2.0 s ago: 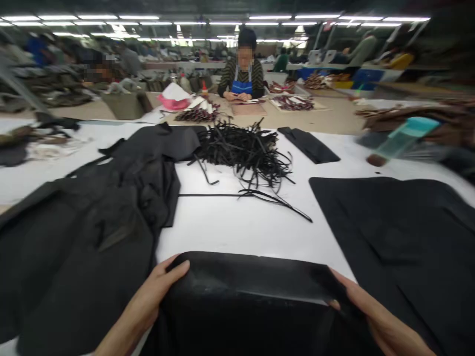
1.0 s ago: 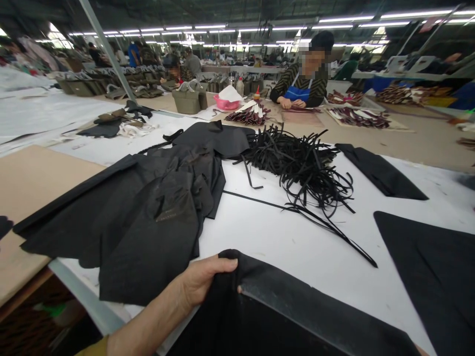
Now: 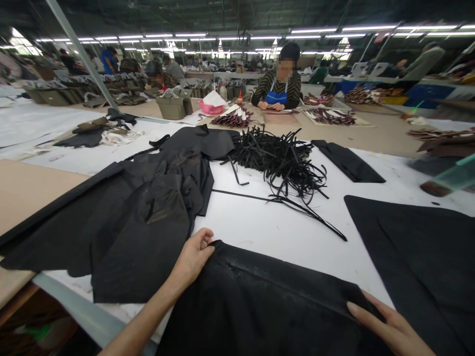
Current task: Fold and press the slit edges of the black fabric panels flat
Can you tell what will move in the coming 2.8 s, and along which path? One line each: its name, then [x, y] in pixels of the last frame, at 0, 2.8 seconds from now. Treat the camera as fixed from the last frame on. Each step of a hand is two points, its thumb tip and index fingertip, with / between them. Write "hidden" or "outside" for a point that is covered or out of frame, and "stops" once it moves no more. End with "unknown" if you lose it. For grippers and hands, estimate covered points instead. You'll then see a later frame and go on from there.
black fabric panel with slit: [271, 309] [286, 268]
left hand: [212, 249]/[215, 238] [235, 231]/[244, 234]
right hand: [353, 303]/[338, 290] [331, 227]/[317, 225]

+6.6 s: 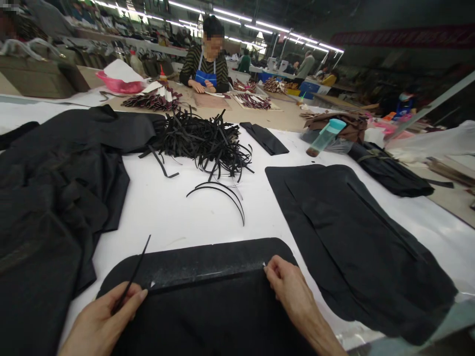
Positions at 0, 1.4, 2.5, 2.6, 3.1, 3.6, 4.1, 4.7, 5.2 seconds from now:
black fabric panel with slit: [212, 307] [217, 308] [216, 305] [217, 303] [215, 303] [212, 302] [217, 307] [219, 300] [219, 300]
thin straight black strip: [134, 274] hidden [208, 339] [208, 339] [208, 339] [208, 339] [208, 339] [208, 328] [219, 278]
left hand: [150, 290]/[140, 300] [142, 294]/[136, 300] [193, 324]/[215, 295] [187, 327]/[211, 298] [134, 335]/[172, 304] [118, 342]/[153, 312] [127, 335]/[155, 304] outside/[181, 343] [148, 297]/[145, 305]
right hand: [271, 269]/[274, 280] [269, 266]/[277, 275] [228, 296]/[211, 279] [233, 298]/[214, 283] [249, 299]/[226, 283] [280, 292]/[259, 278] [286, 294]/[272, 286] [243, 316]/[236, 329] [268, 269]/[275, 281]

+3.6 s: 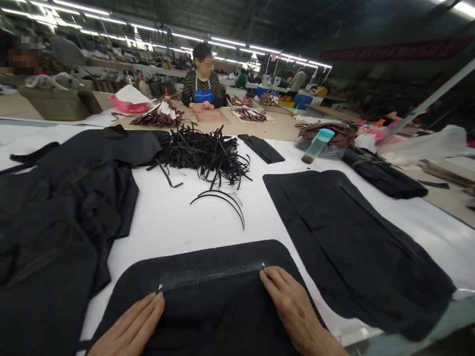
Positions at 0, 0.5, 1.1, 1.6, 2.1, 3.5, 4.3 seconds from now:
thin straight black strip: [211, 334] [211, 334] [211, 324] [221, 279] [222, 271] [220, 268] [228, 269]
left hand: [129, 340]/[161, 309] [139, 327]/[163, 299] [171, 346]/[187, 333] [157, 293]/[153, 301] [151, 280]/[152, 288] [148, 289]/[168, 276] [154, 306]/[191, 273]
right hand: [277, 288]/[258, 276] [281, 287]/[268, 282] [242, 306]/[237, 320] [265, 268]/[273, 280] [262, 257]/[270, 271] [265, 255]/[269, 266] [268, 257]/[270, 265]

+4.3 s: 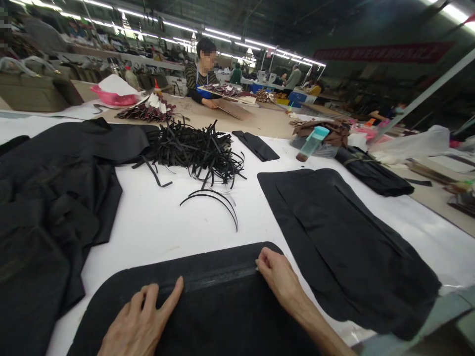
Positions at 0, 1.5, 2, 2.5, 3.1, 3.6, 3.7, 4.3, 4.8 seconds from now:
black fabric panel with slit: [219, 311] [207, 312] [223, 307] [216, 309] [208, 312] [215, 309] [213, 310] [219, 312] [219, 320]
left hand: [136, 322]/[179, 282] [171, 306]/[197, 278] [177, 302]/[204, 274] [136, 322]/[169, 285] [102, 316]/[134, 289] [199, 344]/[220, 315] [199, 344]/[219, 315] [190, 341]/[216, 314] [231, 291]/[240, 279]
right hand: [262, 261]/[265, 270] [224, 294]/[207, 271] [262, 285]/[246, 266] [276, 281]/[254, 266] [262, 262]/[254, 263] [217, 260]/[217, 258] [219, 261]/[220, 261] [233, 245]/[229, 252] [236, 253]/[233, 263]

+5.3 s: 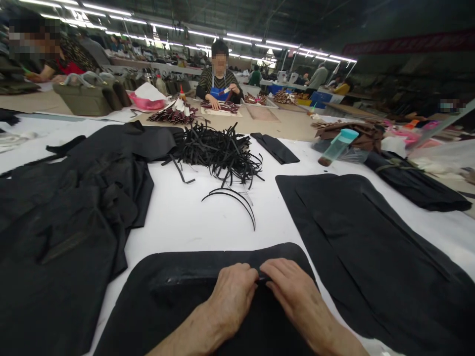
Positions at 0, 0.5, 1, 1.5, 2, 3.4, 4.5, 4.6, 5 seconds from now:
black fabric panel with slit: [226, 311] [224, 310] [218, 314] [212, 311] [216, 310] [222, 314] [227, 317] [229, 315] [225, 311]
left hand: [253, 285]/[257, 290] [183, 286]/[190, 295] [175, 283]/[186, 288] [178, 287]/[186, 288] [178, 299]/[194, 284] [194, 299]/[209, 292] [218, 306]/[232, 282] [222, 307]/[234, 281] [241, 299]/[248, 275]
right hand: [279, 276]/[263, 270] [274, 283]/[264, 287] [233, 284]/[222, 286] [216, 283]/[210, 287] [215, 290]/[203, 284] [217, 292]/[209, 290] [252, 286]/[244, 283] [258, 285]/[250, 282] [280, 284]/[269, 284]

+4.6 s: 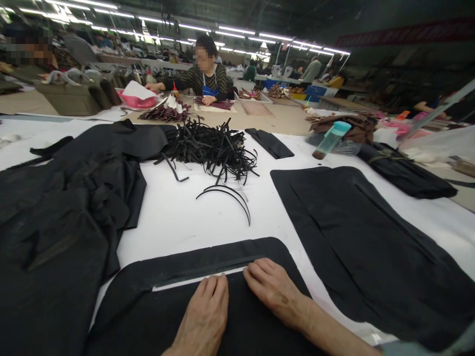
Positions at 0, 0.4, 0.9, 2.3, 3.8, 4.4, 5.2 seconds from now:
black fabric panel with slit: [223, 311] [218, 307] [218, 305] [212, 299] [212, 297] [209, 299] [217, 301]
left hand: [215, 302]/[227, 277] [235, 293]/[242, 270] [243, 289]/[256, 271] [165, 277]/[177, 283] [171, 264]/[175, 274] [169, 264]/[175, 272] [175, 279]/[196, 267]
right hand: [251, 279]/[244, 277] [273, 276]/[262, 277] [276, 279]/[262, 270] [209, 275]/[199, 277] [215, 263]/[211, 270] [216, 259]/[212, 266] [217, 258]/[215, 262]

